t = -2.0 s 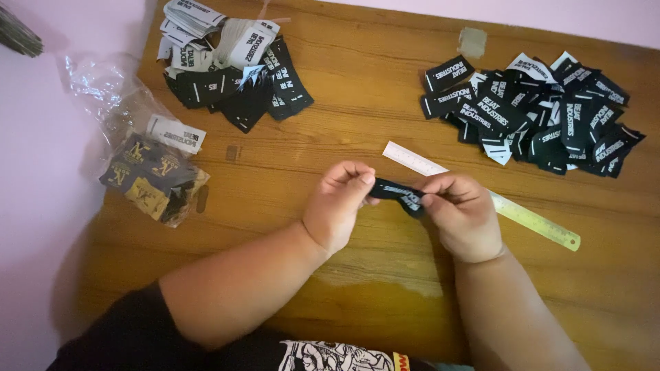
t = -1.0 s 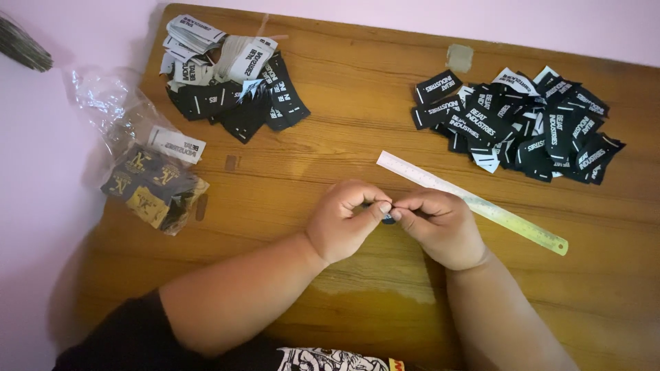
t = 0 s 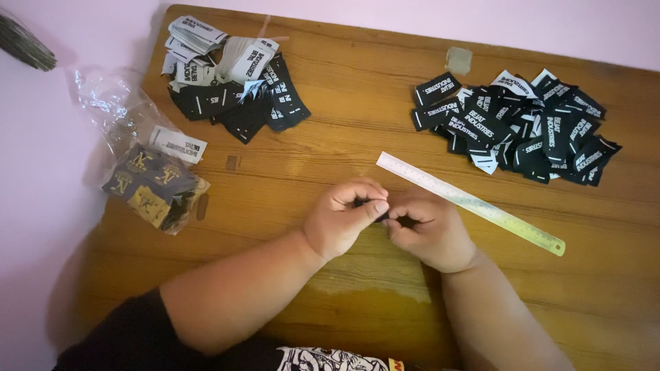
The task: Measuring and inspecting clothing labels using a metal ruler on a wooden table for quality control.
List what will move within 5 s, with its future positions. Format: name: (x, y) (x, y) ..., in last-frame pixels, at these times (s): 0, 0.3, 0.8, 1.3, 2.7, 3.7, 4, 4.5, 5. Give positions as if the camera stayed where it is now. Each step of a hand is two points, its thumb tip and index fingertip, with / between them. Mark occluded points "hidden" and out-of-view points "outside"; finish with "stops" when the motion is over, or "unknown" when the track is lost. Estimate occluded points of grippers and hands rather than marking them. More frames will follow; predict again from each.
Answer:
metal ruler: (471, 204) (471, 204) (471, 204) (471, 204) (471, 204) (466, 210) (459, 209) (460, 215) (458, 217)
black and white clothing label: (383, 215) (375, 208) (393, 215) (390, 209) (471, 146) (507, 130) stops
black and white clothing label: (178, 145) (178, 145) (178, 145) (178, 145) (178, 145) (178, 145) (178, 145) (192, 160) (205, 159)
left hand: (386, 205)/(382, 199) (370, 184)/(369, 178) (391, 215)/(398, 198) (390, 204)/(393, 196) (387, 204)/(388, 194) (193, 110)/(174, 95) (203, 130)/(181, 102) (203, 172)/(204, 143) (212, 156)/(216, 156)
right hand: (384, 223)/(390, 221) (395, 219)/(396, 219) (397, 219)/(391, 217) (392, 214)/(392, 209) (494, 159)/(487, 156) (447, 213)/(445, 193) (448, 218)/(445, 192) (451, 221)/(441, 213) (446, 221)/(442, 213)

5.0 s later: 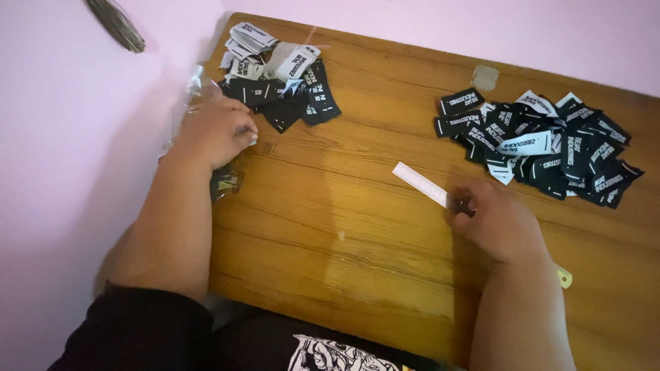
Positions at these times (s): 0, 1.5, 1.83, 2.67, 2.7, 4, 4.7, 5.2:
metal ruler: (466, 211) (480, 192) (475, 186) (476, 190) stops
black and white clothing label: (249, 135) (387, 166) (388, 172) (395, 170) (395, 170) (396, 173) (399, 175) (395, 171)
left hand: (253, 136)/(256, 137) (392, 150)/(403, 142) (388, 154)/(404, 148) (400, 158)/(408, 156) (400, 158)/(408, 155) (402, 160)/(409, 154) (407, 172)/(407, 162) (402, 165)/(396, 151)
right hand: (455, 215)/(452, 209) (444, 191)/(460, 175) (443, 189)/(458, 166) (444, 187)/(456, 170) (444, 187)/(456, 170) (450, 189)/(462, 170) (450, 186)/(461, 170) (444, 184)/(455, 167)

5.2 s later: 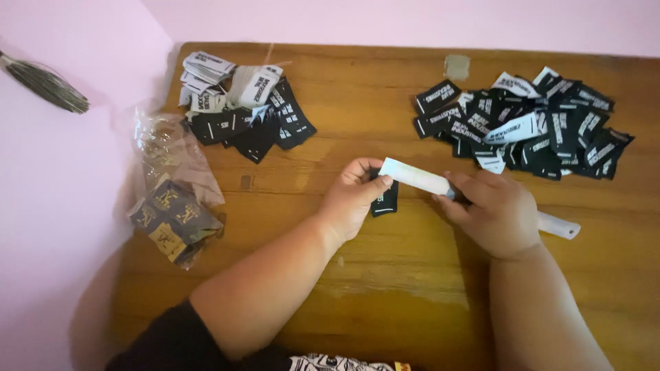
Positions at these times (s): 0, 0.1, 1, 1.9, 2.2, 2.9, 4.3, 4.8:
metal ruler: (477, 197) (479, 201) (475, 206) (492, 209) (520, 226) (465, 183) (459, 171) (461, 173)
black and white clothing label: (385, 193) (384, 195) (401, 192) (387, 185) (398, 190) (384, 161) (373, 158) (376, 159)
left hand: (391, 182)/(382, 167) (391, 181)/(378, 163) (394, 180)/(388, 170) (378, 166)/(370, 167) (389, 174)/(380, 173) (372, 155)/(370, 146) (358, 151)/(352, 146) (359, 152)/(355, 148)
right hand: (438, 194)/(446, 176) (438, 196)/(446, 177) (435, 200)/(445, 177) (390, 229)/(399, 211) (433, 187)/(427, 197) (405, 166)/(403, 159) (396, 158)/(393, 153) (397, 160)/(397, 153)

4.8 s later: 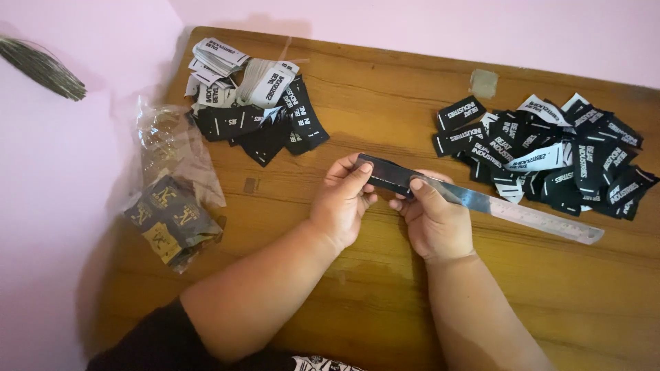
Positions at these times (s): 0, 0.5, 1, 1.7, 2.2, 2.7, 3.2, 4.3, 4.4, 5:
metal ruler: (478, 202) (478, 202) (518, 174) (491, 187) (487, 198) (497, 204) (508, 200) stops
black and white clothing label: (388, 176) (386, 177) (411, 214) (404, 179) (389, 197) (390, 193) (399, 195) (389, 191) stops
left hand: (371, 166)/(366, 161) (370, 167)/(363, 163) (388, 191)/(385, 163) (397, 200)/(392, 179) (401, 182)/(397, 184) (387, 180)/(387, 174) (384, 183)/(385, 172) (385, 185)/(382, 169) stops
right hand: (411, 180)/(411, 173) (410, 179)/(410, 173) (429, 208)/(428, 184) (431, 185)/(431, 168) (406, 190)/(405, 174) (424, 183)/(429, 161) (416, 185)/(419, 164) (405, 192)/(407, 172) stops

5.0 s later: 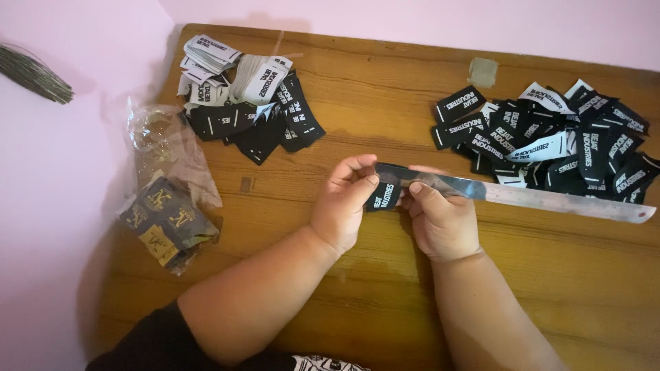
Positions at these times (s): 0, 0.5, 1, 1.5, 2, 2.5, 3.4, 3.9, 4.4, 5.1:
metal ruler: (510, 196) (497, 207) (494, 210) (487, 199) (492, 202) (486, 194) (492, 186) (504, 226) (505, 342) hidden
black and white clothing label: (388, 190) (376, 190) (383, 186) (387, 187) (384, 181) (393, 186) (397, 189) (395, 221) (367, 333) outside
left hand: (384, 179)/(379, 158) (384, 174)/(371, 165) (368, 158)/(372, 157) (370, 165)/(365, 161) (376, 168)/(364, 160) (375, 171)/(363, 163) (382, 179)/(375, 165) (380, 203)/(372, 190) (340, 335)/(330, 312) outside
right hand: (406, 185)/(408, 167) (423, 175)/(399, 162) (425, 179)/(413, 155) (424, 180)/(419, 147) (436, 175)/(429, 151) (435, 178)/(419, 188) (426, 174)/(418, 167) (424, 212)/(416, 204) (398, 325)/(405, 290) outside

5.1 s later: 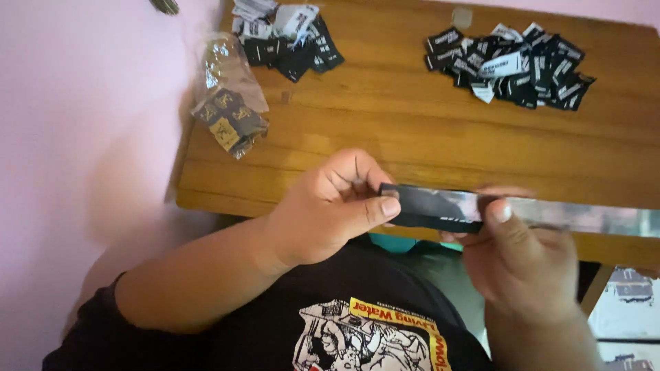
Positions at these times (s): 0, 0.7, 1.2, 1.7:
metal ruler: (552, 213) (546, 273) (515, 250) (504, 157)
black and white clothing label: (433, 216) (474, 282) (462, 261) (449, 173)
left hand: (393, 206)/(384, 194) (427, 270)/(416, 246) (420, 249)/(407, 231) (415, 160)/(413, 140)
right hand: (499, 208)/(481, 197) (568, 270)/(522, 266) (568, 257)/(529, 235) (516, 163)/(486, 167)

